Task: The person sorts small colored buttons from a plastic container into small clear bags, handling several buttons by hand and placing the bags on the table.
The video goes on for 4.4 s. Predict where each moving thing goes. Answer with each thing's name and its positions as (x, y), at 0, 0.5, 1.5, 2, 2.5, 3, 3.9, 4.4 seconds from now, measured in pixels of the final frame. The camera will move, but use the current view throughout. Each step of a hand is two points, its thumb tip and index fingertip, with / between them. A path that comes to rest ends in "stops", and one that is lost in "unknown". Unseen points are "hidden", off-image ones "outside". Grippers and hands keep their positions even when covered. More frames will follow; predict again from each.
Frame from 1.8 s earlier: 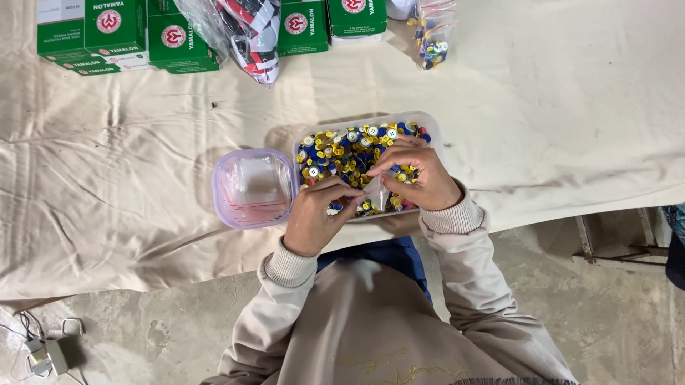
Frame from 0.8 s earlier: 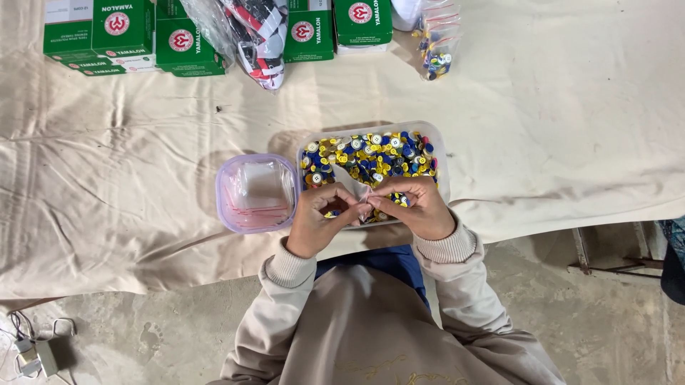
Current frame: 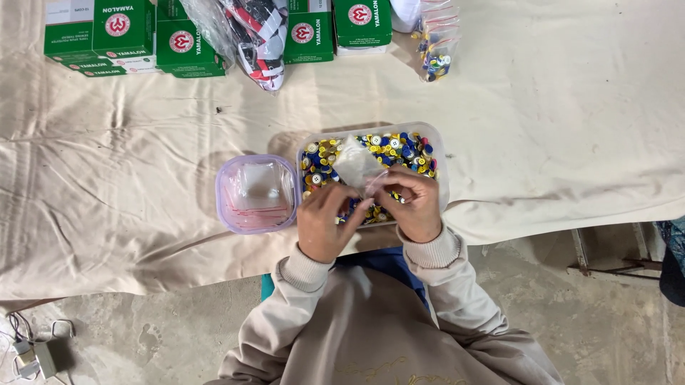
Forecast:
small clear zip bag: (359, 167) (367, 176) (374, 187) (350, 180) (355, 183) (365, 189) (373, 193) (373, 194)
pinch of blue and white buttons: hidden hidden hidden hidden (402, 189) (402, 183) (389, 185) (388, 183)
left hand: (368, 200)/(359, 197) (328, 186)/(320, 176) (381, 198)/(377, 169) (360, 184)/(351, 159) (369, 196)/(353, 163) (377, 197)/(366, 168) (386, 201)/(378, 172) (387, 203)/(377, 172)
right hand: (367, 188)/(368, 186) (383, 186)/(385, 178) (377, 190)/(387, 181) (429, 193)/(424, 182) (406, 192)/(406, 185) (404, 191)/(404, 182) (387, 194)/(385, 180) (387, 190)/(386, 177)

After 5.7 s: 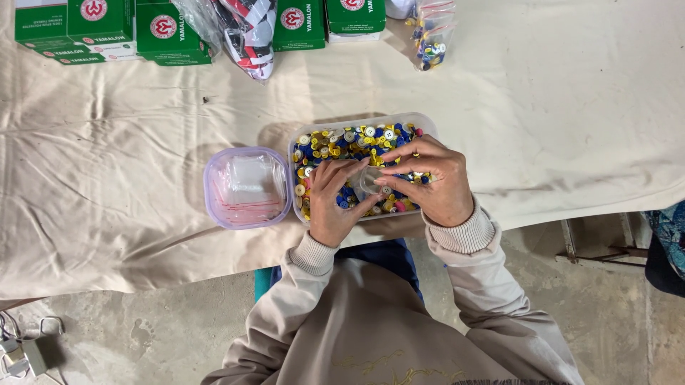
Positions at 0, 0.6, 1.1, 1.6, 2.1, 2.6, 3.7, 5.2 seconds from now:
small clear zip bag: (368, 184) (354, 173) (354, 175) (367, 181) (354, 175) (349, 175) (361, 178) (347, 161)
left hand: (379, 190)/(367, 161) (369, 184)/(353, 155) (372, 187)/(354, 152) (382, 195)/(366, 162) (367, 185)/(353, 152) (366, 186)/(350, 155) (375, 189)/(363, 159) (364, 169)/(346, 136)
right hand: (378, 173)/(380, 169) (388, 182)/(388, 179) (380, 190)/(385, 185) (381, 183)/(382, 156) (399, 169)/(395, 162) (393, 171)/(392, 166) (379, 180)/(378, 166) (383, 173)/(383, 166)

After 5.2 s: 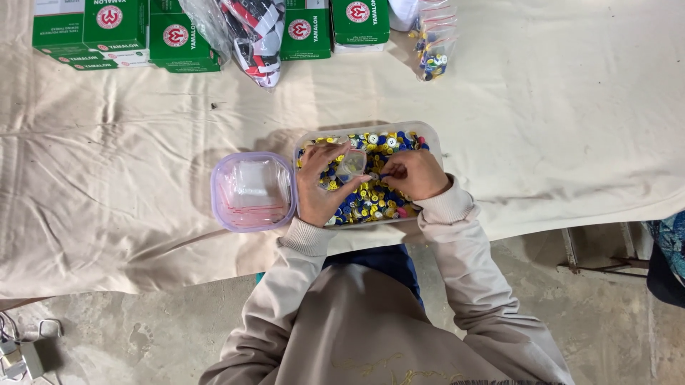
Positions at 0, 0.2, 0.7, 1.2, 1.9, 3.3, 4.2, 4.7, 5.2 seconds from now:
blue button: (384, 176) (392, 158) (371, 160) hidden hidden hidden hidden hidden hidden
dark button: hidden hidden hidden hidden (385, 157) (376, 166) (350, 173) stops
pinch of white and yellow buttons: hidden hidden hidden hidden hidden hidden hidden (370, 147) (380, 162)
right hand: (385, 178)/(385, 172) (390, 162)/(389, 156) (366, 164)/(368, 157) (388, 144)/(388, 138) (387, 159)/(387, 152) (370, 173)/(373, 162) (374, 153)/(371, 136) (371, 151)/(374, 147) (380, 170)/(384, 165)

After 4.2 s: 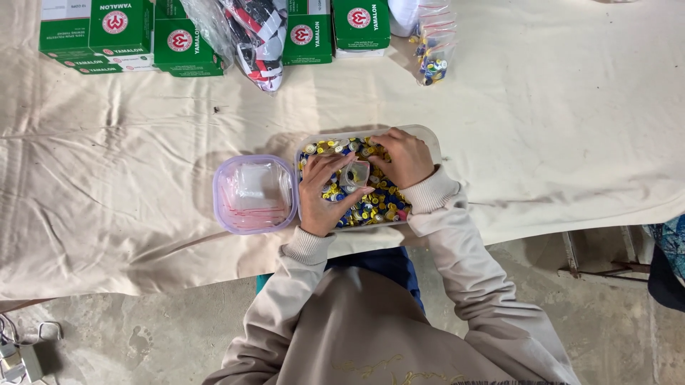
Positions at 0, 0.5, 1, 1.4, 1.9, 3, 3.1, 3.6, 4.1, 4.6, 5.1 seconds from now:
pinch of white and yellow buttons: hidden (370, 150) (380, 164) (371, 168) hidden hidden hidden hidden hidden hidden hidden
pinch of blue and white buttons: hidden hidden hidden hidden hidden (381, 153) (383, 152) (374, 167) (372, 164) (371, 163) (360, 180)
right hand: (374, 156)/(371, 139) (371, 154)/(373, 150) (380, 172)/(384, 168) (365, 174)/(375, 167) (368, 161)/(371, 154) (381, 155)/(381, 144) (384, 154)/(383, 142) (373, 170)/(373, 157) (369, 169)/(372, 162) (368, 167)/(369, 161) (385, 158)/(384, 152)

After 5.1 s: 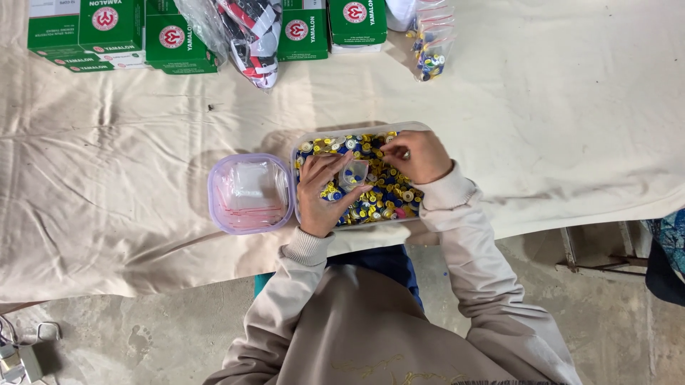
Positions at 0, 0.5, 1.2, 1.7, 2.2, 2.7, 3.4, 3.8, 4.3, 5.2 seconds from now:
yellow button: hidden hidden hidden hidden hidden hidden (378, 168) (368, 174) (362, 181) (363, 181)
right hand: (383, 155)/(382, 149) (374, 160)/(376, 155) (377, 170)/(377, 161) (369, 167)/(369, 160) (381, 155)/(381, 145) (385, 170)/(388, 164) (378, 176)/(380, 167) (368, 171)/(371, 158) (407, 160)/(403, 149) (386, 157)/(386, 146)

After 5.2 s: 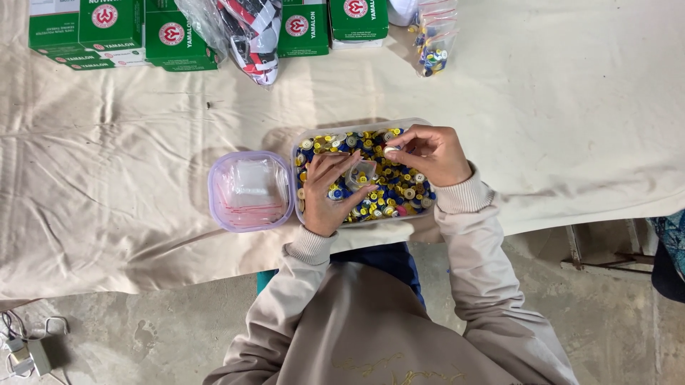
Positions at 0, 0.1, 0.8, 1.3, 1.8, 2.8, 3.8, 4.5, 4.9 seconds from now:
white button: (392, 150) (388, 157) (368, 164) (366, 166) (361, 175) (359, 175) (354, 175) (351, 175) hidden
right hand: (387, 154)/(387, 143) (386, 161)/(386, 149) (365, 168)/(366, 158) (366, 167)/(367, 162) (372, 163)/(372, 151) (384, 165)/(383, 157) (378, 163)/(376, 151) (376, 169)/(377, 165) (378, 168)/(380, 160)

